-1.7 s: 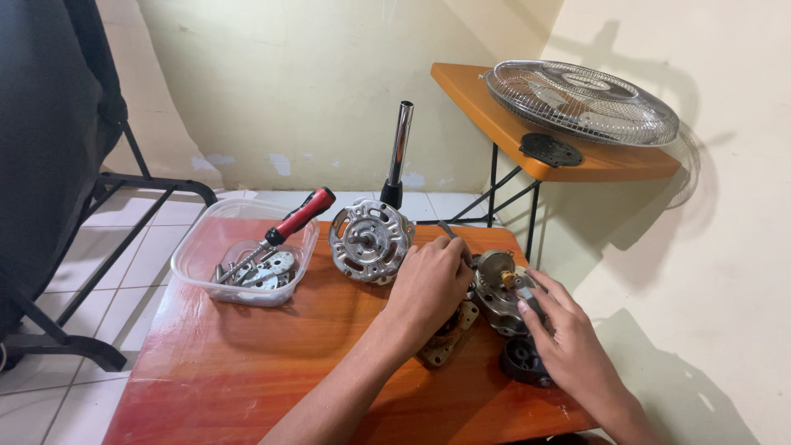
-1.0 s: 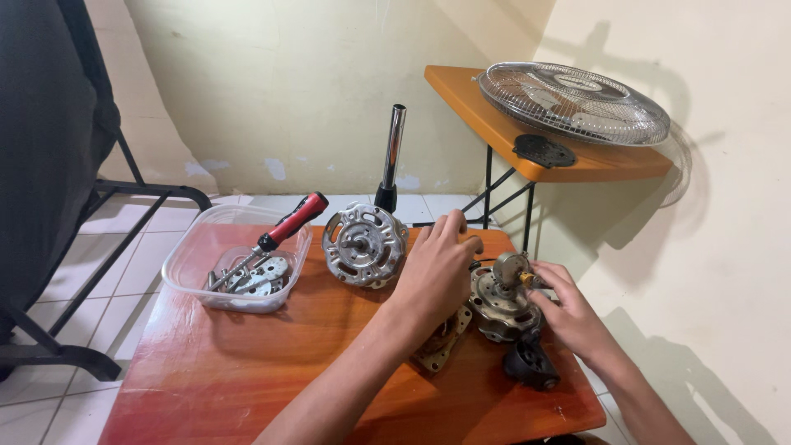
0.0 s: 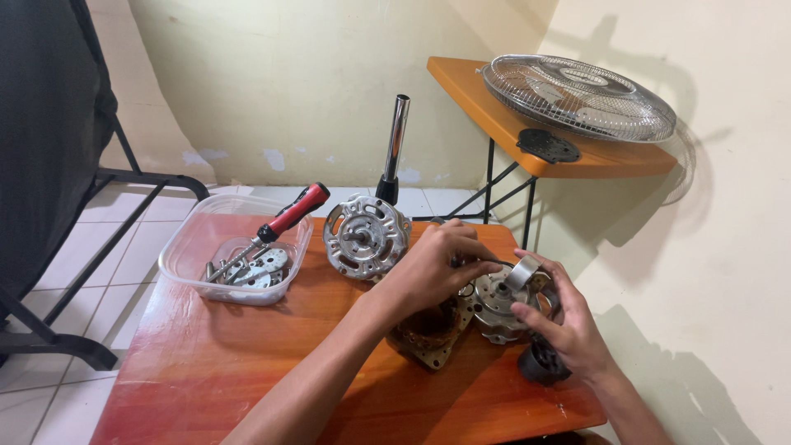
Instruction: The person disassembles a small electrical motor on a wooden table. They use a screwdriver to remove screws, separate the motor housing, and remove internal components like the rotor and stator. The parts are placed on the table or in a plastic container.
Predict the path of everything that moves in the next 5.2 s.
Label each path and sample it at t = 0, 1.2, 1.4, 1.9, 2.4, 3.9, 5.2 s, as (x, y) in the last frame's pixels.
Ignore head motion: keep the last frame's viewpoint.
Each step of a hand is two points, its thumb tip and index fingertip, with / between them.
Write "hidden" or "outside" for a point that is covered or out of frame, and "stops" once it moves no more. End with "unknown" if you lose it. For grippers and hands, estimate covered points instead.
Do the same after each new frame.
square stator with copper windings: (431, 325) (431, 325) (431, 325) (431, 325) (431, 325) (434, 329) (433, 285)
left hand: (498, 273)/(493, 263) (507, 302)/(525, 286) (509, 299)/(523, 282) (498, 261)/(507, 253) (501, 271)/(518, 249) (473, 341)/(468, 257) (449, 312)/(433, 253)
right hand: (517, 310)/(519, 257) (534, 321)/(555, 276) (534, 316)/(554, 270) (536, 288)/(532, 252) (537, 279)/(537, 256) (528, 282)/(530, 256) (522, 333)/(530, 252)

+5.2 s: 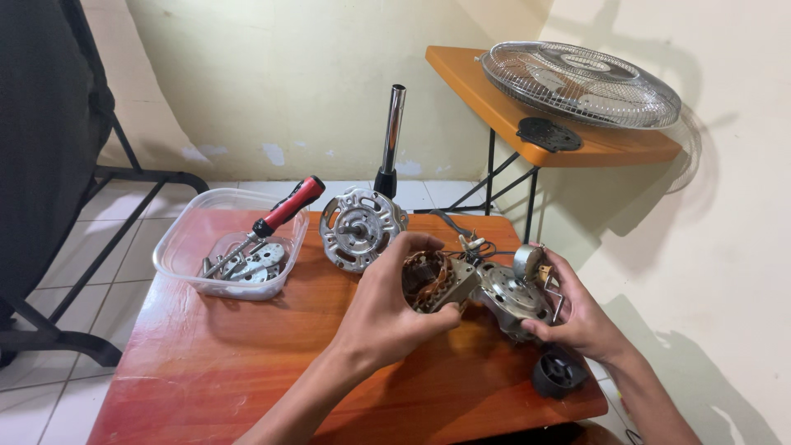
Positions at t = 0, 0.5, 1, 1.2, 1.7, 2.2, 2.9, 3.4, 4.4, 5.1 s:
square stator with copper windings: (435, 282) (440, 283) (440, 297) (442, 300) (443, 304) (411, 293) (411, 293) (411, 293) (434, 310) (424, 305)
rear motor housing with small oscillation motor and black bracket: (514, 300) (516, 296) (511, 312) (509, 313) (510, 315) (512, 317) (520, 311) (515, 296) stops
left hand: (451, 309)/(435, 249) (455, 311)/(435, 255) (447, 332)/(448, 275) (445, 335)/(446, 275) (454, 339)/(451, 277) (476, 300)/(494, 270) (537, 260)/(534, 243) (514, 255)/(515, 233) (420, 266)/(429, 256) (403, 324)/(414, 303)
right hand: (527, 328)/(534, 246) (519, 312)/(560, 240) (540, 280)/(528, 272) (549, 276)/(538, 276) (548, 273)/(533, 263) (545, 292)/(529, 265) (535, 406)/(566, 293) (557, 332)/(550, 281) (466, 338)/(466, 283) (456, 326)/(454, 319)

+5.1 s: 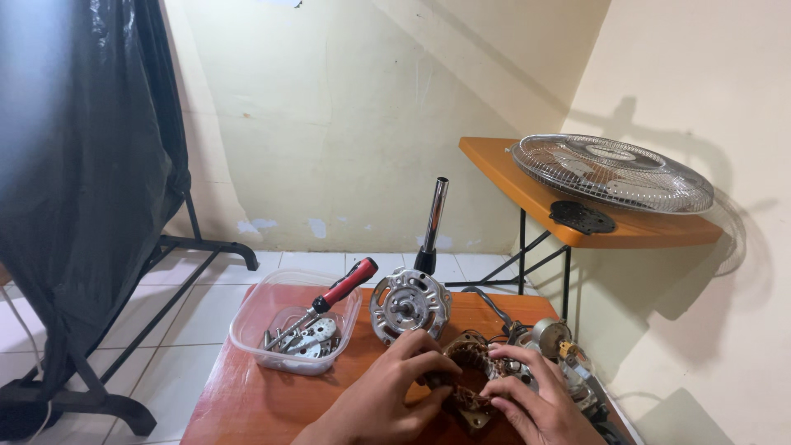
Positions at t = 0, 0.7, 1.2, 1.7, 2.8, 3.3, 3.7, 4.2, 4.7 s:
silver front motor housing with rotor and shaft: (409, 307) (409, 307) (417, 314) (416, 314) (418, 324) (425, 325) (432, 322) (439, 330) (424, 337)
left hand: (446, 397)/(455, 376) (479, 412)/(467, 387) (403, 320)/(411, 311) (395, 327)/(398, 319) (443, 365)/(386, 288) (440, 369)/(402, 282) (445, 375)/(417, 280) (445, 386)/(429, 286) (434, 380)/(415, 288)
right hand: (493, 401)/(491, 393) (501, 410)/(492, 386) (490, 357)/(481, 333) (436, 334)/(439, 314) (443, 350)/(453, 304) (441, 338)/(437, 309) (455, 351)/(447, 288) (455, 361)/(448, 289) (457, 344)/(443, 301)

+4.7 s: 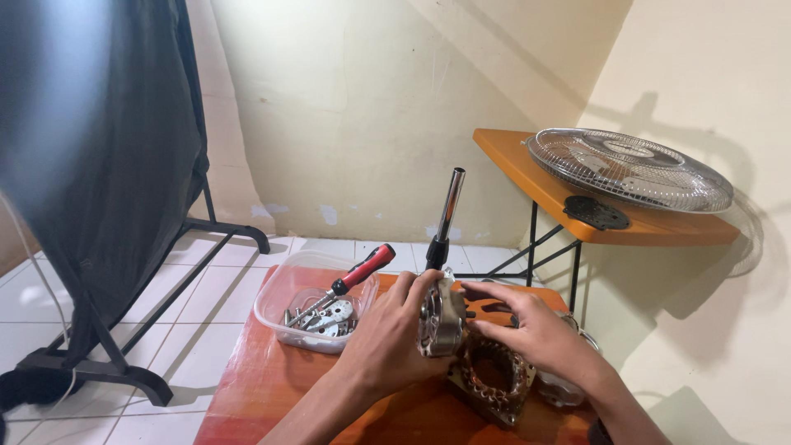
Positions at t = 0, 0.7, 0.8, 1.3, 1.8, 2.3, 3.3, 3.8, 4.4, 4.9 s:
rear motor housing with small oscillation motor and black bracket: (562, 370) (575, 367) (577, 369) (577, 363) (579, 363) (587, 364) (583, 367) (585, 368) (589, 373) (592, 374)
left hand: (450, 360)/(434, 270) (457, 340)/(410, 271) (464, 336)/(407, 273) (461, 337)/(397, 279) (463, 334)/(400, 276) (468, 343)/(439, 283) (466, 344)/(444, 285) (464, 338)/(443, 291) (466, 355)/(456, 314) (467, 354)/(457, 317)
right hand: (473, 327)/(460, 285) (561, 329)/(550, 306) (554, 343)/(545, 313) (553, 347)/(555, 307) (564, 335)/(567, 312) (562, 340)/(559, 312) (564, 339)/(556, 317) (551, 352)/(551, 312) (543, 367)/(563, 320) (541, 365)/(567, 323)

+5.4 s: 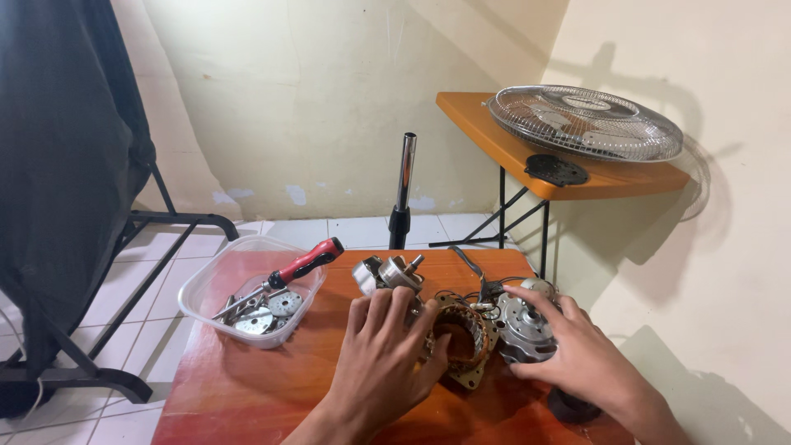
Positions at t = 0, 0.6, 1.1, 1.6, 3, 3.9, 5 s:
square stator with copper windings: (457, 339) (465, 341) (465, 332) (461, 337) (444, 302) (448, 293) (440, 295)
rear motor housing with small oscillation motor and black bracket: (528, 325) (531, 321) (539, 318) (530, 340) (522, 315) (513, 342) (510, 317)
left hand: (444, 342)/(431, 302) (450, 398)/(449, 340) (462, 383)/(441, 342) (464, 382)/(441, 338) (437, 332)/(424, 286) (440, 318)/(424, 276) (439, 324)/(413, 316)
right hand: (513, 371)/(511, 285) (513, 348)/(514, 275) (518, 329)/(523, 270) (540, 306)/(526, 285) (519, 342)/(508, 301) (503, 386)/(490, 320) (512, 326)/(497, 297)

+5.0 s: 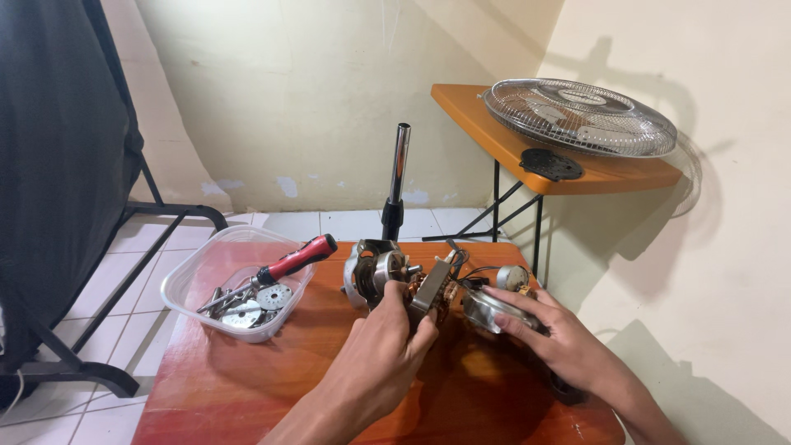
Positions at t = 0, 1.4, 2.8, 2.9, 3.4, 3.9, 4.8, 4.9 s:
square stator with copper windings: (431, 288) (429, 284) (467, 309) (468, 310) (475, 321) (487, 308) (480, 307) (481, 309)
rear motor housing with small oscillation motor and black bracket: (502, 310) (513, 298) (499, 309) (500, 310) (511, 314) (521, 304) stops
left hand: (430, 317)/(405, 309) (428, 294)/(410, 291) (480, 356)/(452, 320) (481, 358)/(455, 318) (485, 370)/(471, 307) (494, 362)/(469, 253) (480, 364)/(475, 254) (482, 363)/(480, 257)
right hand: (503, 320)/(489, 291) (565, 271)/(525, 289) (520, 309)/(483, 320) (515, 310)/(482, 320) (525, 308)/(486, 303) (541, 288)/(499, 282) (537, 291)/(497, 288) (540, 291)/(497, 288)

